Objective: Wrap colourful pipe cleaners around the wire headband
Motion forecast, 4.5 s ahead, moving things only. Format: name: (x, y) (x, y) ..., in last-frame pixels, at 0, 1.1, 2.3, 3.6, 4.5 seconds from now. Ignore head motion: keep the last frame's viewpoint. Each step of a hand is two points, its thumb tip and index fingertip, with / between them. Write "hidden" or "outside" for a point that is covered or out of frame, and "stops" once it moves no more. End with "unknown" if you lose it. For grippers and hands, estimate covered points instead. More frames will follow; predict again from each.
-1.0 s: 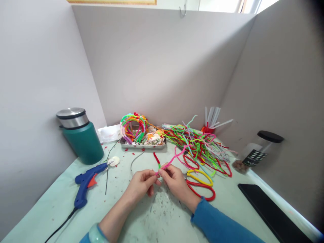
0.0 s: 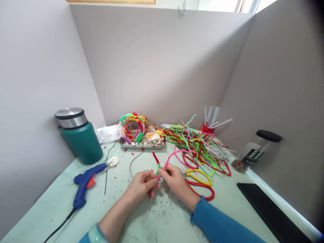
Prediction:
wire headband with red and green wrapping: (158, 168) (157, 174) (155, 175) (154, 175) (159, 168)
long pink pipe cleaner: (173, 154) (176, 158) (195, 161) (193, 158) (147, 139)
left hand: (162, 177)/(159, 182) (150, 174)/(150, 176) (155, 177)/(158, 180) (156, 181)/(159, 182) (155, 173)/(156, 176)
right hand: (160, 170)/(164, 177) (163, 165)/(163, 170) (160, 170)/(162, 178) (158, 173)/(160, 180) (170, 162)/(167, 168)

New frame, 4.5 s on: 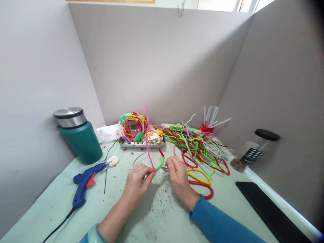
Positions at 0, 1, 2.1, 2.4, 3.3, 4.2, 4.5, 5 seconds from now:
long pink pipe cleaner: (147, 138) (152, 151) (150, 157) (149, 156) (149, 157) stops
left hand: (154, 172)/(155, 175) (152, 171)/(153, 176) (153, 170)/(155, 171) stops
right hand: (169, 162)/(166, 167) (158, 171)/(154, 174) (157, 175)/(153, 176) (159, 172)/(154, 173) (158, 173)/(154, 174) (158, 174)/(154, 176) (157, 175)/(155, 178) (158, 174)/(155, 175)

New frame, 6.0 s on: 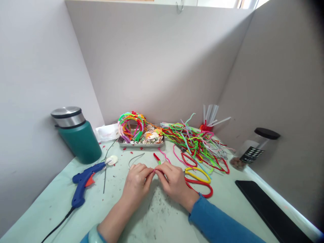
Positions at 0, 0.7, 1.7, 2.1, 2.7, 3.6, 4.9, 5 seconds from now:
long pink pipe cleaner: (166, 157) (165, 156) (164, 149) (168, 148) (160, 142) (177, 168) (183, 173) (183, 174)
right hand: (158, 172)/(155, 172) (162, 165)/(161, 163) (162, 160)/(161, 170) (161, 162)/(160, 170) (160, 164)/(160, 170) (161, 163)/(160, 167) (160, 171)/(159, 175) (160, 171)/(159, 175)

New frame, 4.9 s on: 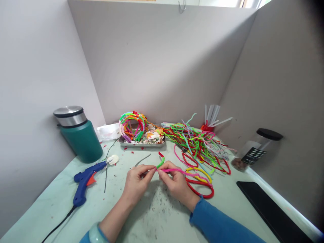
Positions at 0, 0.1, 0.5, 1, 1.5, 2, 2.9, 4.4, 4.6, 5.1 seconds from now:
long pink pipe cleaner: (183, 173) (183, 174) (182, 182) (182, 186) (179, 187) (176, 189) (177, 186) (178, 171) (178, 171) (181, 174)
left hand: (154, 170)/(157, 169) (154, 170)/(157, 169) (154, 169)/(155, 172) (153, 169)/(154, 170) (153, 172)/(156, 171) (154, 172)/(155, 171) (155, 172)/(155, 172) (154, 170)/(152, 180) (154, 170)/(152, 181) (153, 167)/(153, 173)
right hand: (160, 171)/(159, 175) (160, 171)/(159, 175) (159, 176)/(155, 176) (159, 177)/(154, 175) (159, 175)/(153, 175) (159, 170)/(156, 168) (158, 170)/(155, 173) (157, 176)/(153, 172) (157, 176)/(153, 172) (159, 174)/(156, 163)

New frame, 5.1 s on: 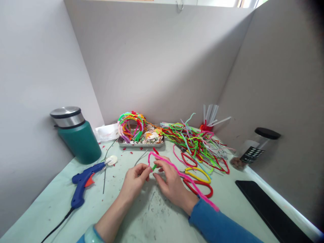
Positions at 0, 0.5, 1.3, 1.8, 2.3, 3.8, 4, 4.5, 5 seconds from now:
long pink pipe cleaner: (180, 173) (173, 170) (176, 160) (176, 160) (184, 153) (150, 147) (148, 147) (159, 151) (166, 151)
left hand: (152, 167)/(152, 173) (152, 167)/(151, 172) (152, 168)/(151, 174) (153, 169)/(152, 177) (152, 172)/(157, 167) (149, 168)/(153, 169) (150, 168)/(154, 169) (151, 170)/(155, 168) (149, 169)/(151, 167)
right hand: (158, 174)/(155, 163) (155, 171)/(154, 175) (154, 171)/(155, 176) (153, 171)/(155, 176) (158, 166)/(158, 171) (158, 165)/(156, 171) (158, 166)/(156, 163) (162, 163)/(161, 165) (161, 162)/(160, 168)

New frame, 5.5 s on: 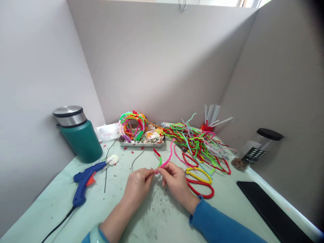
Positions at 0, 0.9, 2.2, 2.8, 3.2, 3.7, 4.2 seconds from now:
wire headband with red and green wrapping: (159, 166) (156, 165) (159, 165) (156, 162) (156, 163) (153, 162) (152, 170)
long pink pipe cleaner: (171, 155) (162, 145) (152, 151) (153, 152) (154, 154) (165, 154) (158, 153)
left hand: (153, 173)/(157, 174) (152, 168)/(151, 180) (156, 173)/(160, 172) (152, 169)/(155, 169) (150, 170)/(154, 170) (149, 170)/(152, 169) (152, 175)/(153, 182)
right hand: (159, 169)/(159, 174) (158, 169)/(156, 171) (161, 164)/(161, 167) (159, 171)/(155, 171) (159, 173)/(157, 173) (161, 172)/(158, 174) (158, 176)/(151, 174)

